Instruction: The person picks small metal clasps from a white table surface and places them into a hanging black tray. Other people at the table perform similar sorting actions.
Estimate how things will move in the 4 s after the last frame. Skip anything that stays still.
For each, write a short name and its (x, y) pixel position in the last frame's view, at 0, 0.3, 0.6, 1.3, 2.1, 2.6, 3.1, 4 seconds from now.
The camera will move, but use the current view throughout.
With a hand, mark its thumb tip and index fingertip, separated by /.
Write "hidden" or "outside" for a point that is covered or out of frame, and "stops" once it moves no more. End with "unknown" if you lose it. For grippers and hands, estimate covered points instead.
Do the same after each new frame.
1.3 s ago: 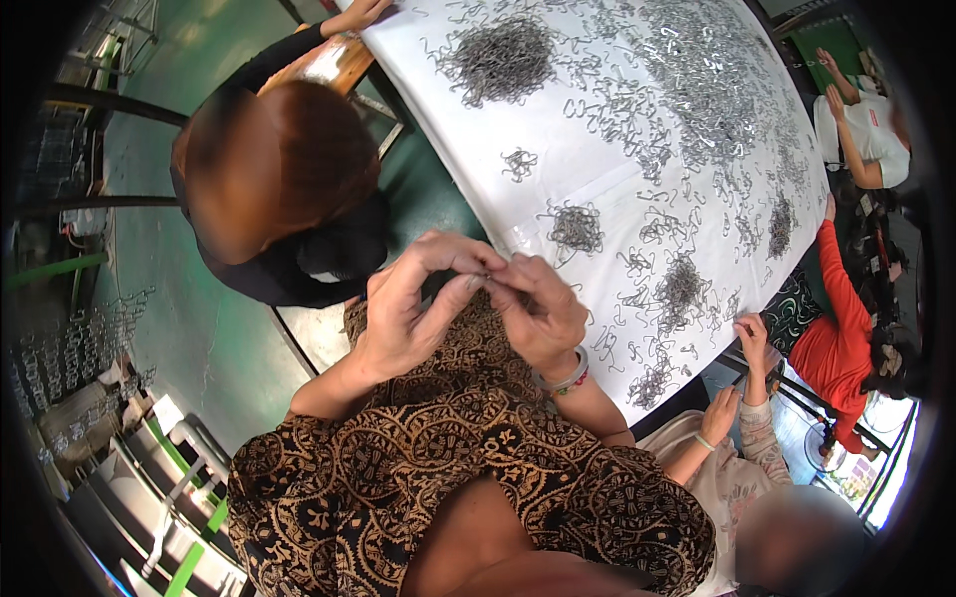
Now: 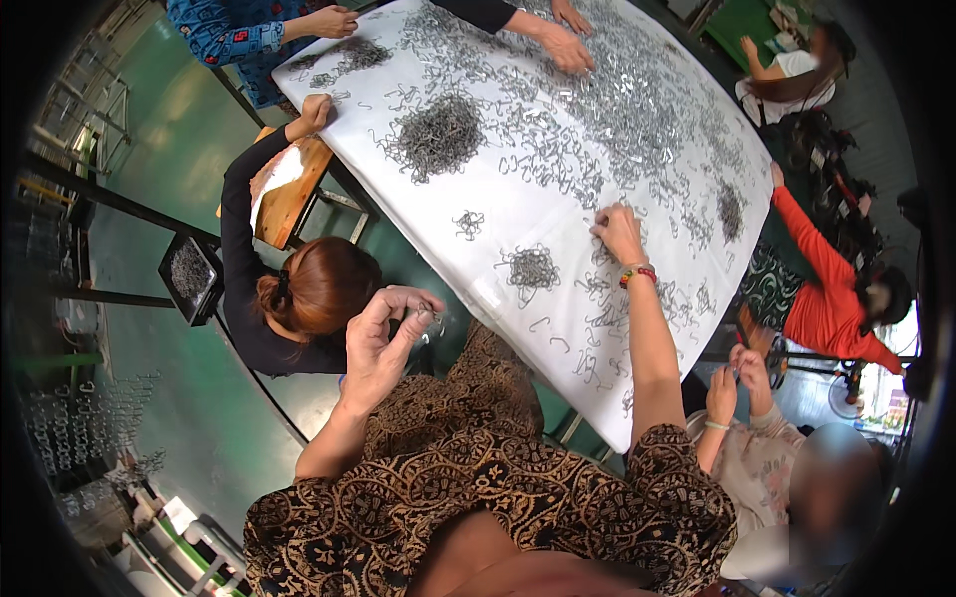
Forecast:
bunch of small metal clasps: (435, 316) (442, 314) (456, 303) (452, 318) (447, 321) (451, 315) (453, 290) (436, 312)
left hand: (427, 312)/(423, 308) (434, 318)/(431, 309) (445, 310)/(440, 298) (398, 166)/(395, 162) (404, 146)/(404, 143) (448, 203)/(447, 196) (449, 285)/(445, 272) (427, 315)/(421, 310)
right hand: (597, 229)/(600, 222) (574, 217)/(582, 212) (472, 309)/(478, 273) (468, 323)/(482, 296) (464, 329)/(470, 304) (461, 320)/(472, 290) (458, 302)/(470, 274) (582, 191)/(582, 178)

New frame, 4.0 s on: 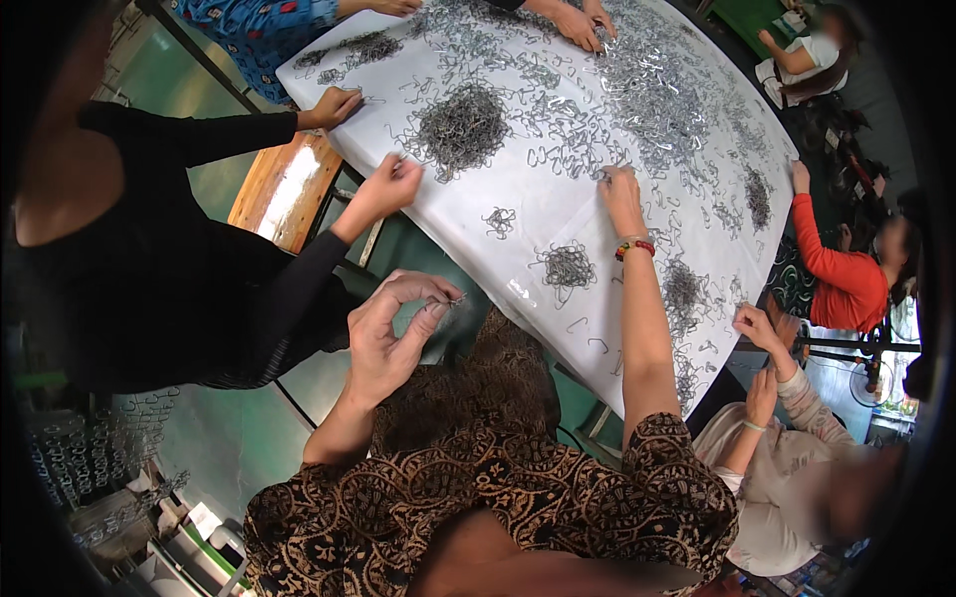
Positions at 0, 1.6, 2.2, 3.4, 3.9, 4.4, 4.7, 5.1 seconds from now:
bunch of small metal clasps: (453, 301) (458, 296) (445, 322) (468, 285) (453, 278) (440, 288) (441, 288) (449, 295)
small metal clasp: hidden hidden hidden hidden hidden (591, 168) (484, 271) hidden
left hand: (443, 304)/(436, 299) (451, 307)/(449, 295) (503, 180)/(504, 176) (455, 293)/(450, 280) (448, 281)/(444, 274) (433, 285)/(429, 276) (439, 288)/(435, 278) (439, 295)/(436, 285)
right hand: (608, 181)/(607, 168) (469, 300)/(466, 293) (458, 329)/(462, 320) (469, 294)/(470, 286) (545, 228)/(540, 210) (593, 173)/(589, 169) (496, 279)/(491, 266) (462, 300)/(462, 276)

